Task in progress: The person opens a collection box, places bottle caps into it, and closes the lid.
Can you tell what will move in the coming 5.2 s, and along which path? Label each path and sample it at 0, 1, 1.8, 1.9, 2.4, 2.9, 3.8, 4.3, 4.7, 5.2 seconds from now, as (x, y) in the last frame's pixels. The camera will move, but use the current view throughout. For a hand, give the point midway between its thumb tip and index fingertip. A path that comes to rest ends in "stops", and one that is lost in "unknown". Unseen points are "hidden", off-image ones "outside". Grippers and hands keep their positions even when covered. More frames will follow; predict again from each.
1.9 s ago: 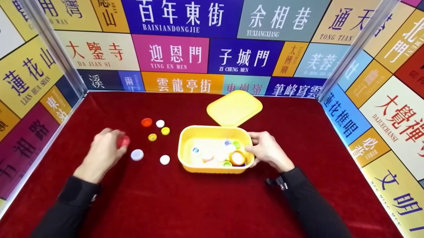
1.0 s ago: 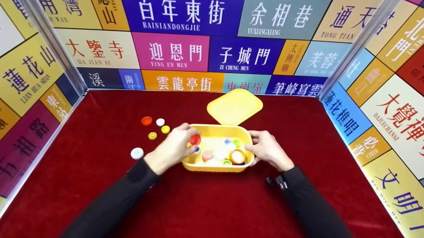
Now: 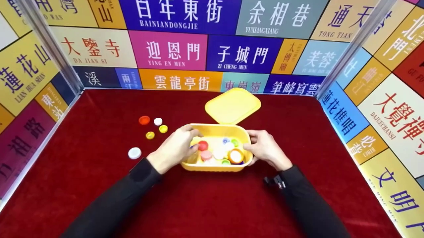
yellow bottle cap: (163, 129) (163, 129) (166, 130) (167, 129) (177, 127) (195, 143) (203, 144) stops
left hand: (204, 139) (175, 125) (173, 127) (175, 127) (187, 125) (204, 141) (207, 142) (203, 131) (190, 121) (179, 117)

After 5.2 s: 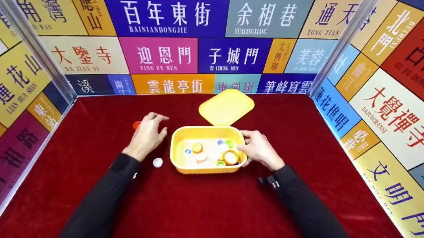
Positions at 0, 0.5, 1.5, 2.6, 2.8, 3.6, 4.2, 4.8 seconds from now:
small white bottle cap: hidden hidden (158, 127) (187, 146) (189, 148) (189, 151) stops
left hand: (172, 121) (165, 123) (164, 126) (196, 145) (198, 146) (198, 141) (189, 130) (169, 120)

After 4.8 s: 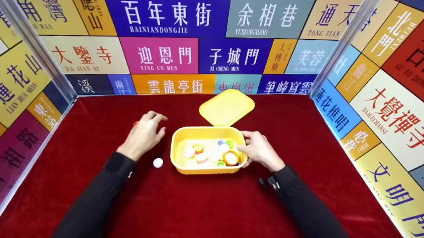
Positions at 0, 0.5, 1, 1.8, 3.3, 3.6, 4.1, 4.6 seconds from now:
orange-red bottle cap: (135, 124) hidden hidden (151, 125) (197, 155) stops
left hand: (170, 120) (157, 119) (152, 124) (157, 124) (207, 153) (207, 151) (200, 143) (187, 132)

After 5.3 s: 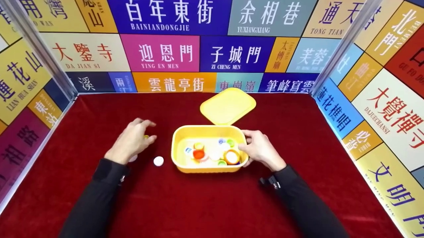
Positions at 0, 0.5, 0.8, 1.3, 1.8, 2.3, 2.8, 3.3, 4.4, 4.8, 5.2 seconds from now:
small golden-yellow bottle cap: (146, 138) (144, 139) (144, 139) (149, 136) (161, 131) (182, 142) (194, 149) (197, 151) stops
left hand: (159, 128) (153, 137) (153, 136) (158, 133) (171, 129) (193, 139) (203, 147) (204, 148) (191, 136) (177, 130) (152, 144)

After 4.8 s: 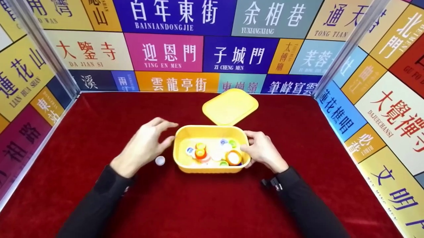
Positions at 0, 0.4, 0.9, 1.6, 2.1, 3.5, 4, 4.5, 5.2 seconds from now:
large white bottle cap: (134, 155) (135, 155) (136, 155) (137, 155) (157, 141) (201, 151) stops
left hand: (180, 130) (154, 144) (146, 155) (146, 153) (167, 138) (209, 146) (206, 143) (198, 135) (171, 140)

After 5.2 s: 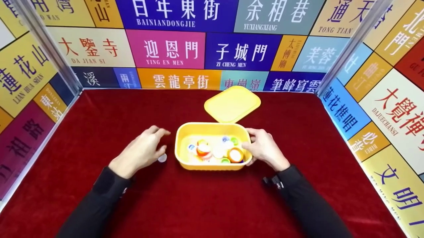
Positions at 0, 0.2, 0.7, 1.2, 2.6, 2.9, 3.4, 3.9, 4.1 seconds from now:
small white bottle cap: (162, 157) (162, 157) (161, 156) (161, 155) (192, 137) stops
left hand: (172, 137) (172, 146) (167, 153) (166, 152) (199, 136) (200, 136) (201, 136) (197, 128) (193, 126)

